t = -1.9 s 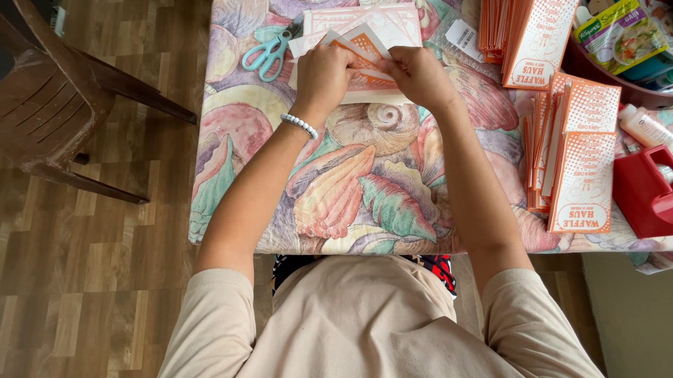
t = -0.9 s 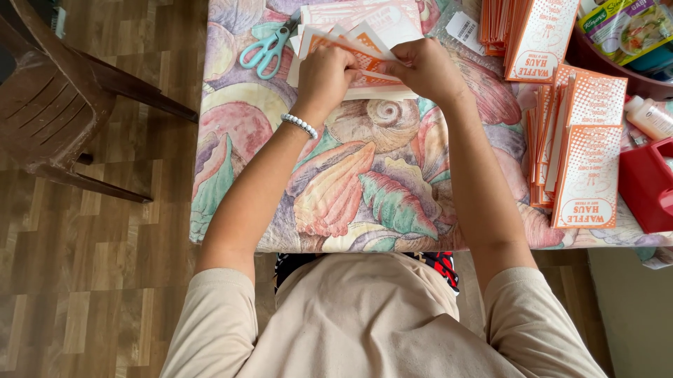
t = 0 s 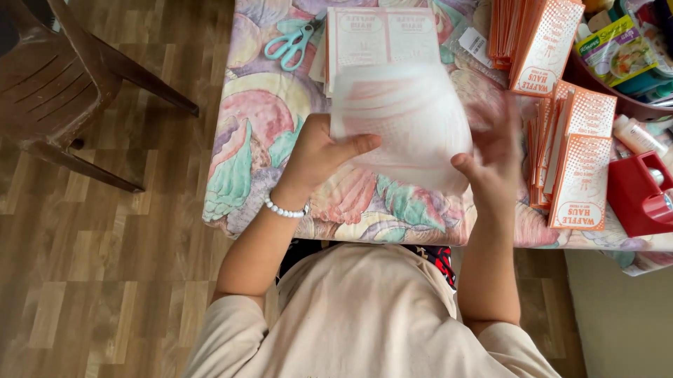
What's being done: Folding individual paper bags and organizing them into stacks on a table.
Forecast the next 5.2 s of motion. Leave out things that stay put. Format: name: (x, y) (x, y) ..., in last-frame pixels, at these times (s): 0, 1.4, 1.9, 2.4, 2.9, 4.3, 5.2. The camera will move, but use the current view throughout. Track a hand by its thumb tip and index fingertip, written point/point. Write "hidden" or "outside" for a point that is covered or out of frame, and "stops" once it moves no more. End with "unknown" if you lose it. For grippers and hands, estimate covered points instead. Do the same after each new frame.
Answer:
orange-printed Waffle Haus paper bag sheets: (400, 121) (498, 117) (481, 118) (432, 124) (420, 139) (420, 141) (418, 129)
loose white sheet with faint print: hidden (384, 24) (365, 58) stops
left hand: (383, 145)/(381, 121) (344, 37)/outside (396, 95)/(411, 46) (369, 124)/(374, 101) (365, 127)/(369, 122) (371, 135)/(368, 123) (366, 126)/(370, 111)
right hand: (456, 157)/(511, 95) (545, 115)/(543, 123) (528, 108)/(540, 143) (462, 123)/(473, 119) (451, 135)/(469, 125) (458, 140)/(485, 114) (445, 139)/(467, 115)

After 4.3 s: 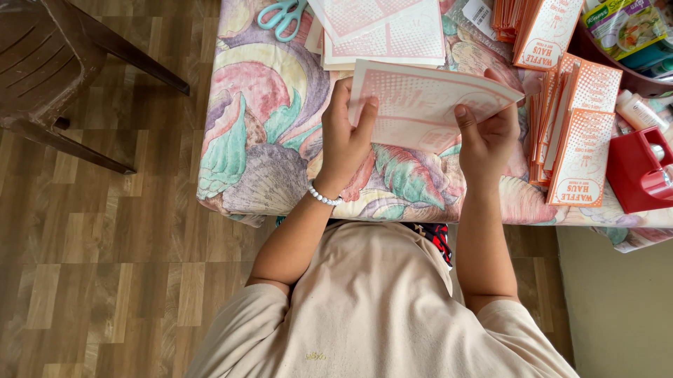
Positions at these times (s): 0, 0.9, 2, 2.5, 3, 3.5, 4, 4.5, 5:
orange-printed Waffle Haus paper bag sheets: (423, 107) (420, 95) (410, 107) (409, 106) (411, 156) (400, 151) stops
left hand: (372, 100)/(368, 87) (366, 91)/(370, 75) (346, 88)/(342, 108) (351, 90)/(350, 107) (357, 123)/(350, 82) (348, 105)/(355, 104) (345, 103)/(358, 104) (360, 111)/(343, 113) (349, 101)/(343, 114)
right hand: (461, 107)/(490, 78) (447, 107)/(471, 81) (454, 97)/(468, 110) (447, 86)/(456, 73) (443, 95)/(438, 99) (410, 102)/(406, 101) (412, 112)/(404, 108) (417, 112)/(394, 107) (409, 110)/(378, 102)

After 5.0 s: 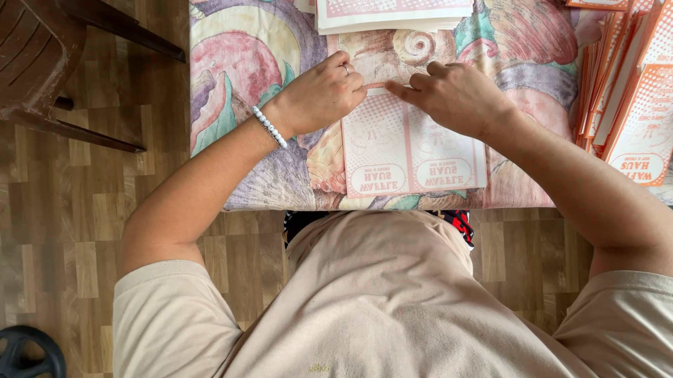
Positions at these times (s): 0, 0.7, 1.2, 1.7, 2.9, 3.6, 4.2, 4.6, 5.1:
orange-printed Waffle Haus paper bag sheets: (412, 141) (413, 140) (413, 140) (413, 141) (414, 138) (413, 136) (429, 120) (429, 170) (419, 126)
left hand: (351, 84)/(345, 99) (350, 106)/(381, 87) (369, 127)/(376, 89) (368, 115)/(388, 85) (376, 112)/(407, 84) (416, 96)/(415, 85) (354, 117)/(374, 111) (356, 134)/(358, 113) (331, 104)/(336, 100)
right hand: (426, 89)/(387, 81) (424, 92)/(385, 86) (422, 93)/(405, 84) (434, 92)/(422, 85) (493, 87)/(472, 76) (524, 142)/(565, 108) (459, 109)/(492, 76) (458, 128)/(488, 109) (476, 85)/outside

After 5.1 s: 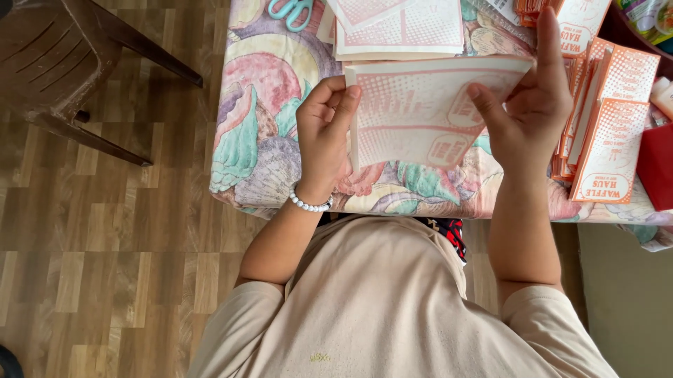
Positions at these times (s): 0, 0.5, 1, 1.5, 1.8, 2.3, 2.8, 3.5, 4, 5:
orange-printed Waffle Haus paper bag sheets: (426, 113) (424, 128) (400, 148) stops
left hand: (356, 90)/(359, 88) (361, 110)/(368, 112) (349, 96)/(355, 80) (346, 91)/(352, 90) (348, 91)/(355, 89) (346, 91)/(355, 87) (343, 101)/(354, 92) (348, 93)/(338, 113) (347, 91)/(343, 107) (361, 119)/(374, 88)
right hand: (471, 84)/(552, 17) (481, 95)/(522, 53) (430, 100)/(432, 78) (427, 90)/(419, 80) (427, 85)/(421, 85) (426, 84)/(416, 81) (441, 93)/(425, 98) (426, 99)/(394, 93) (420, 99)/(387, 94) (413, 96)/(408, 93)

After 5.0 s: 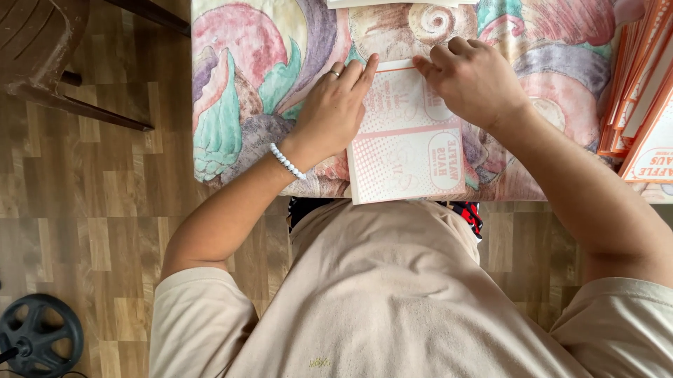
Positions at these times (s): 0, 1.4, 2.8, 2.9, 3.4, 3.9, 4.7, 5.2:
orange-printed Waffle Haus paper bag sheets: (405, 130) (423, 137) (440, 202) (436, 208) (429, 173) (442, 175) (439, 194) (422, 110)
left hand: (360, 98)/(376, 57) (394, 88)/(394, 73) (367, 135)/(370, 136) (370, 138)/(376, 144) (378, 114)/(383, 63) (394, 166)/(384, 148) (388, 167)/(388, 169) (366, 108)/(366, 103)
right hand: (427, 64)/(421, 59) (451, 118)/(504, 51) (522, 197)/(540, 159) (573, 261)/(623, 160) (430, 158)/(473, 54) (447, 163)/(498, 82) (484, 157)/(499, 126) (376, 135)/(385, 119)

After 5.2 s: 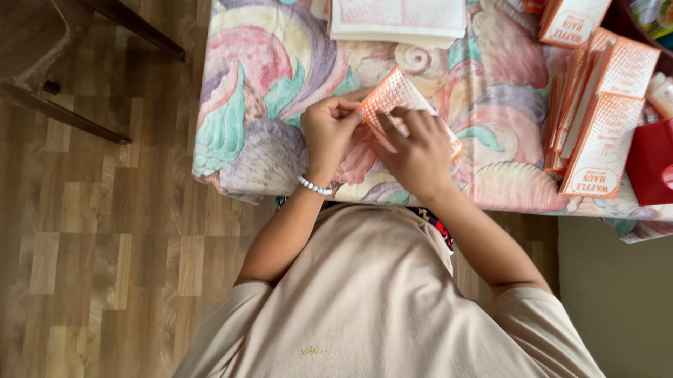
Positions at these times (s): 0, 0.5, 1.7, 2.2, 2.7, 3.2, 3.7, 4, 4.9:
orange-printed Waffle Haus paper bag sheets: (408, 113) (402, 121) (399, 121) (400, 119) (399, 120) (399, 121) (396, 120) (403, 123) (614, 135)
left hand: (360, 112)/(361, 107) (358, 142)/(361, 128) (365, 158)/(373, 126) (364, 158)/(371, 131) (368, 157)/(372, 127) (367, 158)/(373, 130) (358, 155)/(365, 128) (361, 152)/(370, 126) (533, 106)/(513, 76)
right hand: (370, 131)/(379, 116) (376, 151)/(383, 157) (411, 153)/(403, 147) (385, 134)/(380, 113) (426, 102)/(427, 93) (426, 149)/(406, 147) (386, 118)/(385, 99) (446, 99)/(450, 89) (643, 138)/(648, 143)

